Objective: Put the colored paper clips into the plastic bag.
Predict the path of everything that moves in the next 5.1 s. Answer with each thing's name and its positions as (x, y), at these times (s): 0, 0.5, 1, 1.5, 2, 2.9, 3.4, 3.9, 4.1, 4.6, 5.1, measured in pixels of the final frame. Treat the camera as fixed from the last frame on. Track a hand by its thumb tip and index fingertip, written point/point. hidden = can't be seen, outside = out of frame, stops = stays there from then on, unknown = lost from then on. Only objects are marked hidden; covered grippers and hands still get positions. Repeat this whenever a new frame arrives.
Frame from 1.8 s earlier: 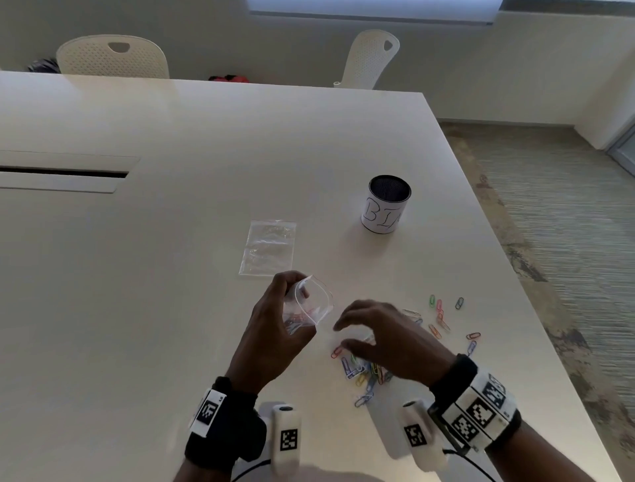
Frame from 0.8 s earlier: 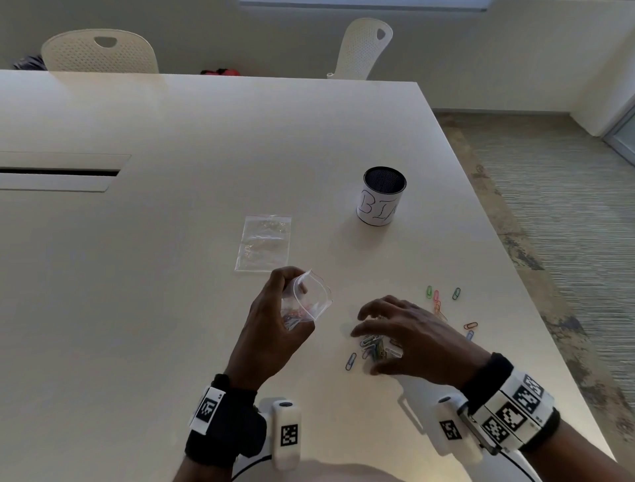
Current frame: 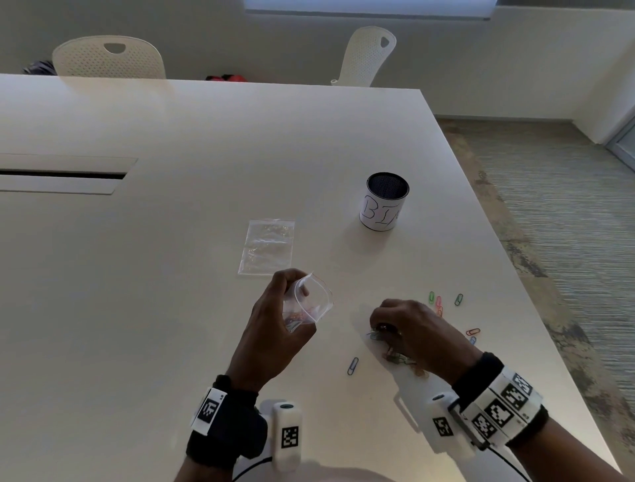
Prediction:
clear zip plastic bag: (307, 302) (307, 303) (300, 305) (307, 304) (309, 305) (308, 305) (310, 305) (299, 306) (301, 307) (313, 305) (326, 307)
colored paper clips: (395, 352) (434, 323) (434, 323) (434, 323) (434, 323) (408, 350) (432, 349) stops
left hand: (309, 322)/(306, 281) (309, 324)/(306, 282) (309, 324)/(305, 282) (309, 324)/(305, 283) (310, 325)/(309, 287) (310, 324)/(309, 284) (311, 326)/(310, 283) (310, 325)/(306, 282) (310, 326)/(307, 283) (314, 327)/(314, 284) (325, 327)/(330, 287)
right hand: (379, 332)/(376, 334) (345, 297)/(346, 289) (314, 298)/(308, 290) (346, 368)/(338, 363) (387, 324)/(379, 315) (391, 325)/(386, 324) (364, 291)/(362, 280) (314, 298)/(311, 287) (318, 296)/(311, 287) (377, 300)/(373, 296) (466, 304)/(448, 285)

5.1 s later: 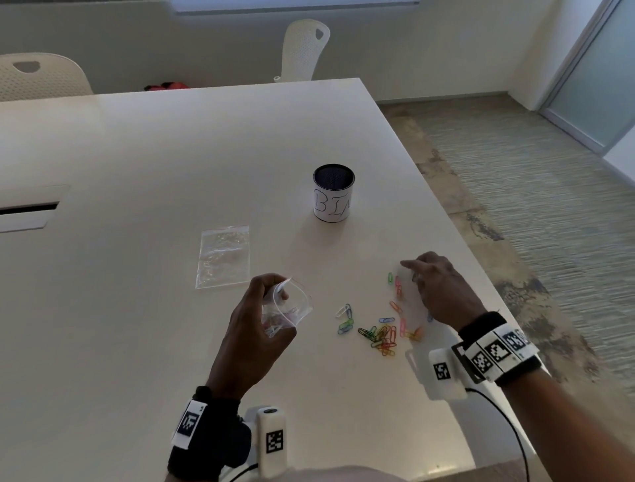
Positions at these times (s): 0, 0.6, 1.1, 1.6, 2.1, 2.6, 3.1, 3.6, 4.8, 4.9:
clear zip plastic bag: (286, 307) (287, 307) (293, 304) (296, 303) (295, 303) (297, 303) (290, 310) (300, 303) stops
colored paper clips: (383, 333) (383, 333) (393, 322) (382, 317) (377, 317) stops
left hand: (288, 326)/(285, 286) (287, 330)/(287, 287) (295, 326)/(292, 282) (300, 324)/(296, 281) stops
right hand: (422, 278)/(404, 264) (429, 301)/(431, 293) (390, 357)/(393, 313) (373, 331)/(370, 302) (383, 303)/(378, 306) (379, 289)/(377, 280) (299, 298)/(289, 290) (357, 300)/(351, 281) (378, 295)/(377, 297) (375, 292)/(376, 291)

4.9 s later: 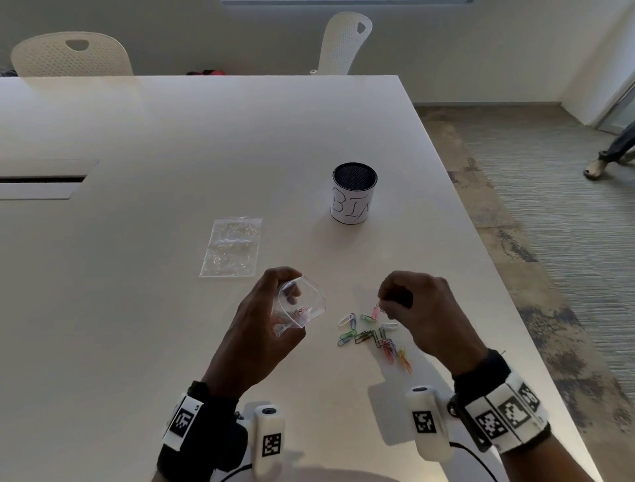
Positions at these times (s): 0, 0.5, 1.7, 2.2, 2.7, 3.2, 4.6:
colored paper clips: (377, 338) hidden (348, 328) (362, 336) (380, 346) hidden (370, 332)
right hand: (383, 305)/(383, 304) (303, 301)/(297, 297) (350, 335)/(340, 331) (359, 327)/(358, 333) (354, 310)/(351, 305) (301, 304)/(288, 294) (363, 348)/(366, 314)

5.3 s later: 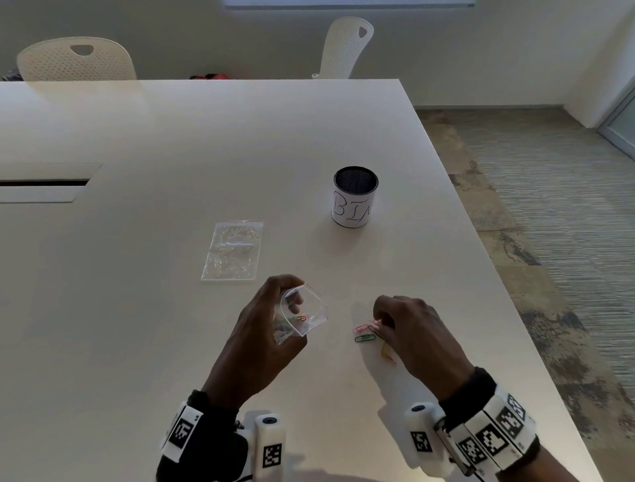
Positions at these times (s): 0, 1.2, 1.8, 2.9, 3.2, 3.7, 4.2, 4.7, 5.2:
colored paper clips: (372, 333) (299, 318) (294, 321) (296, 321) (295, 322) (293, 323) (290, 323) (295, 322) (302, 323)
right hand: (381, 325)/(376, 321) (326, 296)/(319, 293) (326, 287)/(321, 284) (370, 352)/(360, 344) (378, 337)/(372, 346) (370, 310)/(369, 304) (306, 299)/(305, 290) (343, 294)/(338, 289) (391, 345)/(389, 335)

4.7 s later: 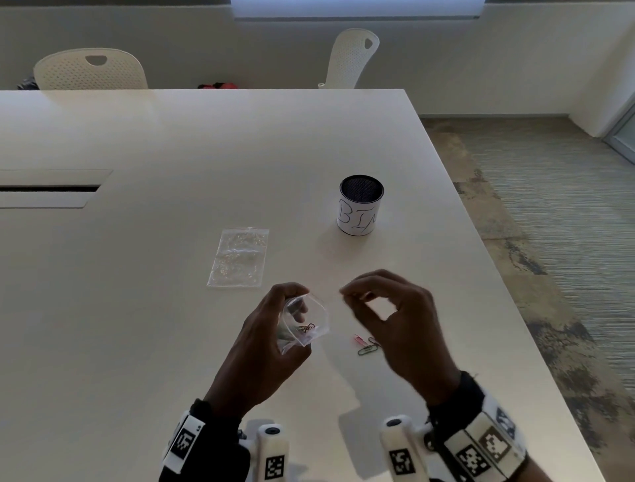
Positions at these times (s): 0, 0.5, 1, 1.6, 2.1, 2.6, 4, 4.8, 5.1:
clear zip plastic bag: (303, 321) (310, 323) (305, 325) (304, 326) (309, 326) (304, 324) (304, 322) (291, 318) (288, 312)
colored paper clips: (301, 330) (308, 330) (303, 332) (302, 334) (307, 333) (302, 332) (302, 331) (289, 327) (290, 322)
left hand: (308, 343)/(307, 297) (313, 343)/(314, 299) (308, 345)/(310, 299) (308, 347)/(308, 300) (313, 346)/(312, 298) (309, 342)/(308, 297) (308, 343)/(309, 297) (301, 341)/(279, 302) (293, 334)/(278, 336)
right hand: (349, 302)/(344, 297) (396, 354)/(394, 344) (390, 327)/(391, 329) (360, 339)/(355, 321) (356, 336)/(349, 327) (363, 305)/(365, 304) (364, 324)/(354, 319) (297, 285)/(295, 282) (316, 278)/(304, 283)

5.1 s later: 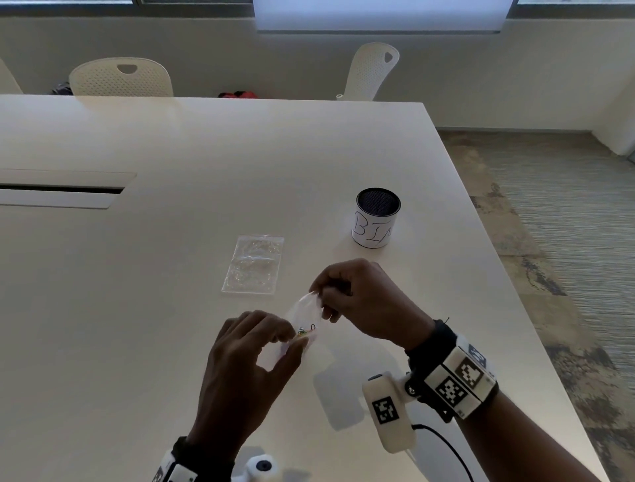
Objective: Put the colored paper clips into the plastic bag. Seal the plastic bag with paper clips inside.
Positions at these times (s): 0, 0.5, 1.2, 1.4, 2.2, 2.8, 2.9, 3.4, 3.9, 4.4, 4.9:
clear zip plastic bag: (302, 323) (311, 343) (361, 364) (362, 364) (362, 368) (363, 369) (362, 369) (363, 365) (362, 363) (371, 351) (339, 313)
colored paper clips: (304, 334) (309, 353) (360, 381) (361, 382) (361, 383) (362, 385) (361, 384) (362, 381) (361, 378) (361, 357) (339, 330)
left hand: (306, 346)/(291, 347) (293, 342)/(288, 344) (354, 335)/(352, 324) (356, 329)/(352, 324) (353, 337)/(352, 328) (356, 336)/(357, 332) (357, 336)/(357, 331) (350, 334)/(345, 332) (338, 332)/(336, 332) (355, 336)/(356, 333) (299, 274)/(301, 262)
right hand: (330, 290)/(319, 294) (345, 304)/(347, 305) (380, 334)/(382, 328) (368, 332)/(369, 329) (369, 335)/(368, 331) (366, 334)/(370, 337) (365, 335)/(368, 335) (385, 327)/(389, 331) (388, 327)/(391, 331) (375, 378)/(366, 318) (340, 327)/(341, 318)

